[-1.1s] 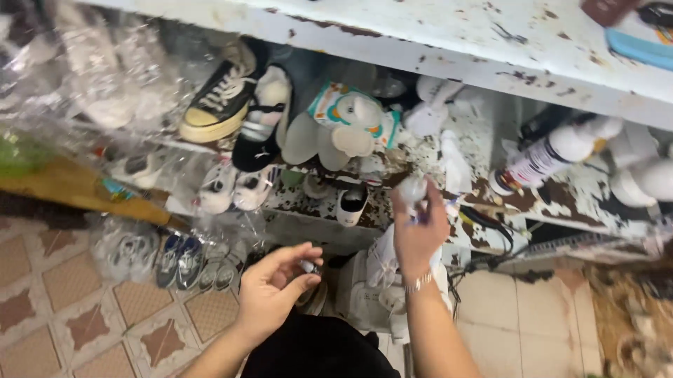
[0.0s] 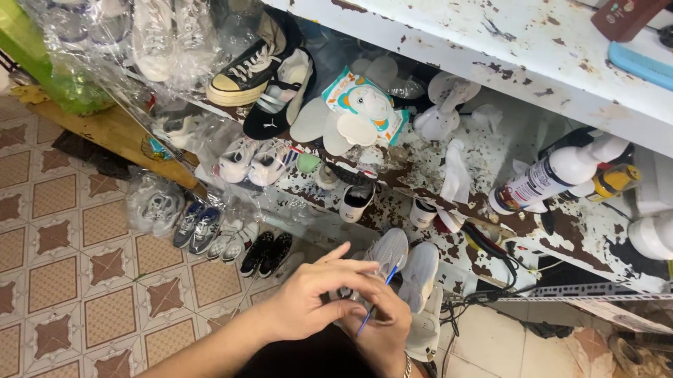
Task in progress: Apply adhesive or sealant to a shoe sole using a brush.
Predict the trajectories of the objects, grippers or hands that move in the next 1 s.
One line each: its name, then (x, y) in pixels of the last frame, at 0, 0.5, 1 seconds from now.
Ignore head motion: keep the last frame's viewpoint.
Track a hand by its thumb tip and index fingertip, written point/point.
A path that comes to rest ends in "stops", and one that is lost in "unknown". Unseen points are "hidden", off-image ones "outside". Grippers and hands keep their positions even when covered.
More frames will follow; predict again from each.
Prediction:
small white adhesive bottle: (350, 295) (332, 276) (374, 198)
thin blue brush: (376, 300) (363, 290) (391, 211)
small dark bottle cap: (344, 291) (334, 268) hidden
left hand: (354, 315)/(369, 291) (330, 282)/(334, 257) (274, 165)/(268, 152)
right hand: (337, 308)/(354, 280) (323, 288)/(343, 259) (361, 200)/(386, 186)

